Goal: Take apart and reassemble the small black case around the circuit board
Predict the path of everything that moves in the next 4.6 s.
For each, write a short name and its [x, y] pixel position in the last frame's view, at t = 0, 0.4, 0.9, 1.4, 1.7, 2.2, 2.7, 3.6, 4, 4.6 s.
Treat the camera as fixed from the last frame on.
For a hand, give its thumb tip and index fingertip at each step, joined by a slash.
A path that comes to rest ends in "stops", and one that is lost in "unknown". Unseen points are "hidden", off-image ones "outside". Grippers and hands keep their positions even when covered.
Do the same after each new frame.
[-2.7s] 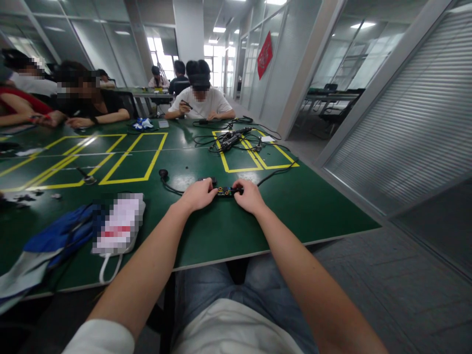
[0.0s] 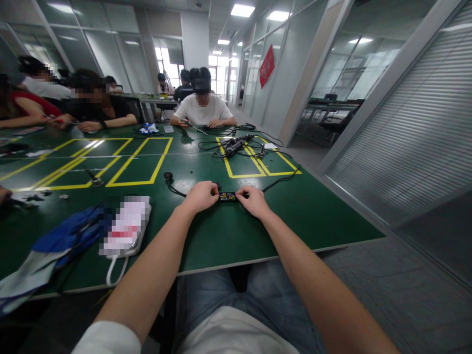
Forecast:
black case lid with white label: [218, 189] [216, 188] [213, 187] [211, 186] [211, 182] [227, 194] [227, 194] [213, 186] [217, 187] [217, 187]
left hand: [215, 196]/[217, 199] [221, 198]/[227, 196] [219, 193]/[224, 191] [208, 190]/[212, 185] [209, 187]/[212, 180] [223, 199]/[230, 192] [223, 200]/[228, 191] [211, 189]/[214, 183] [217, 187]/[215, 192] [223, 194]/[215, 197]
right hand: [236, 196]/[234, 197] [233, 199]/[228, 194] [230, 204]/[226, 196] [231, 202]/[232, 189] [231, 202]/[233, 187] [230, 202]/[232, 187] [229, 197]/[229, 191] stops

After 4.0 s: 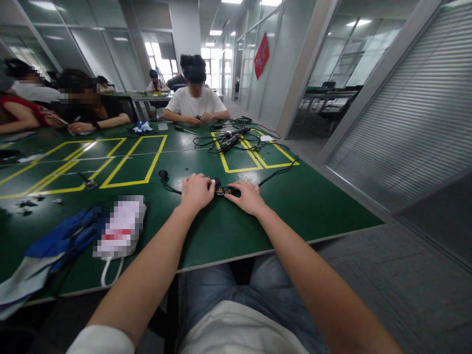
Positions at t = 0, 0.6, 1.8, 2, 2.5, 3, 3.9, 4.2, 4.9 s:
left hand: [214, 183]/[212, 188] [220, 190]/[212, 193] [221, 183]/[217, 187] [221, 181]/[215, 186] [221, 184]/[216, 191] [220, 187]/[213, 187] [208, 190]/[215, 188] stops
right hand: [224, 195]/[224, 187] [224, 195]/[226, 188] [225, 197]/[226, 188] [226, 197]/[227, 186] [238, 193]/[232, 189] stops

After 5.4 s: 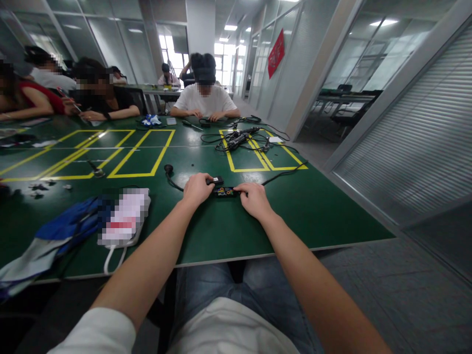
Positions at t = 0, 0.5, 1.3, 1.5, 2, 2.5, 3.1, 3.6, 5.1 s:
black case lid with white label: [215, 181] [224, 185] [225, 188] [226, 189] [227, 189] [223, 181] [214, 182] stops
left hand: [211, 185]/[213, 181] [223, 191]/[227, 182] [222, 195]/[227, 187] [223, 196]/[227, 186] [229, 196]/[229, 187] [224, 183]/[223, 180] [213, 181]/[213, 180] [226, 185]/[215, 190] [225, 179]/[217, 188]
right hand: [241, 192]/[231, 191] [246, 196]/[233, 181] [233, 189]/[228, 184] [232, 189]/[228, 185] [233, 189]/[230, 185] [228, 198]/[229, 188] [229, 195]/[228, 188] stops

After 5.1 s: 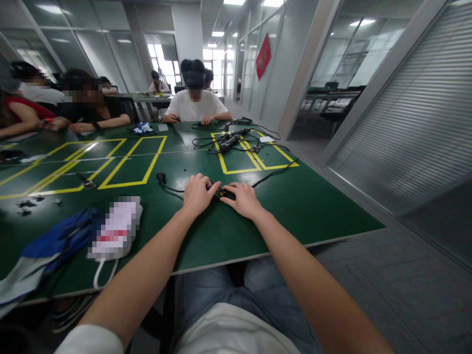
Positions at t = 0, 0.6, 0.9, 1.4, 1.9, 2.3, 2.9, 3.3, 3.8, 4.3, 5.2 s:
left hand: [218, 182]/[211, 191] [216, 181]/[209, 191] [216, 183]/[208, 193] [215, 186]/[208, 193] [216, 189]/[214, 191] [216, 191]/[209, 194] [208, 194]/[211, 196] [206, 197]/[210, 196] [205, 196]/[210, 196] [206, 196]/[212, 196] [215, 195]/[220, 197]
right hand: [220, 198]/[220, 189] [220, 198]/[221, 189] [220, 198]/[221, 190] [222, 200]/[221, 189] [223, 200]/[222, 190] [223, 199]/[222, 190] [228, 197]/[225, 189] [231, 194]/[226, 194] [232, 195]/[226, 194] [232, 196]/[227, 194] [226, 204]/[220, 196]

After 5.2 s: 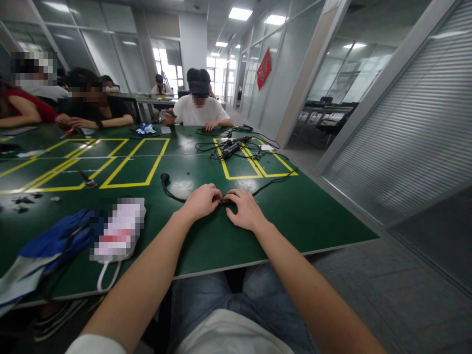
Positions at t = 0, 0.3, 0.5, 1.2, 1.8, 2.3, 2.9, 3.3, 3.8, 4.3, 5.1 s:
left hand: [217, 200]/[221, 202] [218, 200]/[224, 202] [218, 200]/[223, 201] [217, 201]/[221, 202] [219, 203]/[217, 196] [219, 202]/[216, 194] [220, 197]/[219, 194] [220, 197]/[219, 193] [220, 195]/[214, 198] [206, 194]/[207, 188] [211, 198]/[213, 198]
right hand: [227, 209]/[222, 201] [229, 209]/[223, 200] [229, 209]/[223, 199] [226, 206]/[224, 197] [226, 205]/[224, 193] [225, 206]/[223, 184] [224, 205]/[221, 185] [223, 206]/[222, 184] [222, 203]/[222, 195] [223, 205]/[222, 197] [233, 200]/[227, 194]

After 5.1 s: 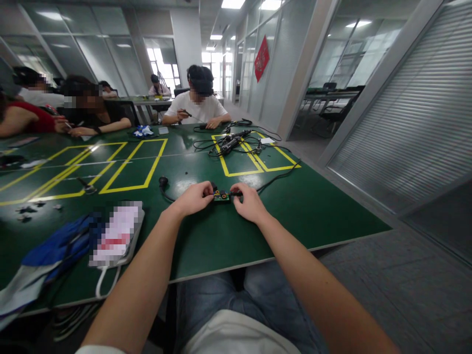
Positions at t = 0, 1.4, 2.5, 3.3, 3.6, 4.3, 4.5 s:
black case lid with white label: [214, 187] [214, 187] [210, 186] [222, 191] stops
left hand: [211, 197]/[212, 196] [204, 200]/[212, 197] [207, 192]/[210, 191] [216, 194]/[223, 190] stops

